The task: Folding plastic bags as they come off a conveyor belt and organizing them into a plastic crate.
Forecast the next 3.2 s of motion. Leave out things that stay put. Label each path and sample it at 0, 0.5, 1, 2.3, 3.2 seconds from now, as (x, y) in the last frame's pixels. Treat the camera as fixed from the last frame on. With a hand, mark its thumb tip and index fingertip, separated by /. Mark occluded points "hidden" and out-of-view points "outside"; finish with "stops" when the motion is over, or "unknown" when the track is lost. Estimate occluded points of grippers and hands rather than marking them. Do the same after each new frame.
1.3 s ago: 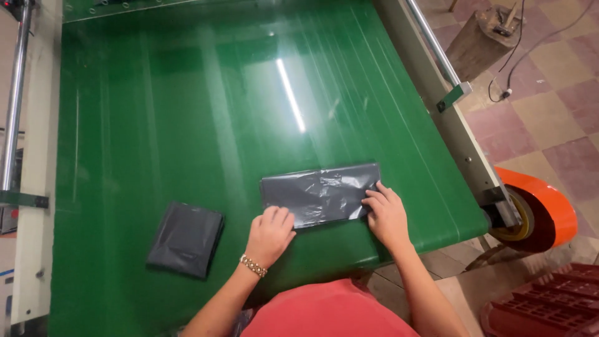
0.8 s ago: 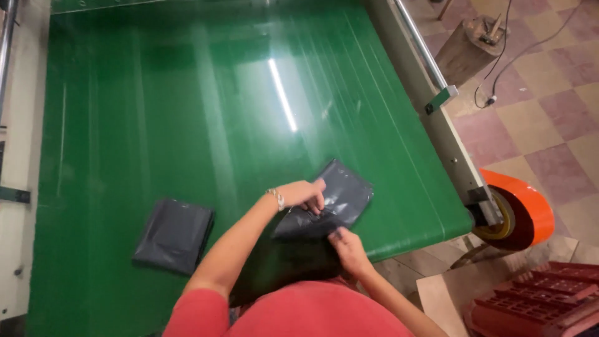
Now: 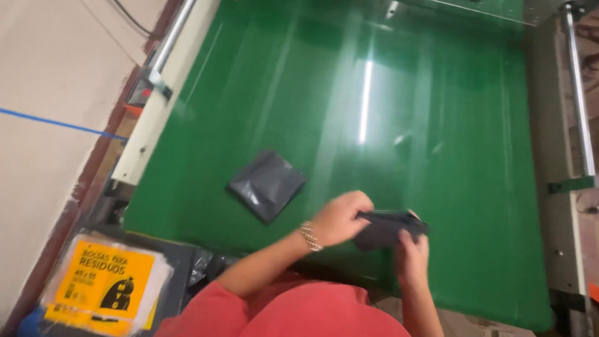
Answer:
folded black plastic bag: (388, 229) (274, 180) (278, 189) outside outside
left hand: (366, 217)/(365, 210) (265, 163)/(251, 153) (274, 176)/(263, 166) outside outside
right hand: (400, 232)/(406, 227) (290, 181)/(295, 173) (290, 188)/(306, 165) outside outside

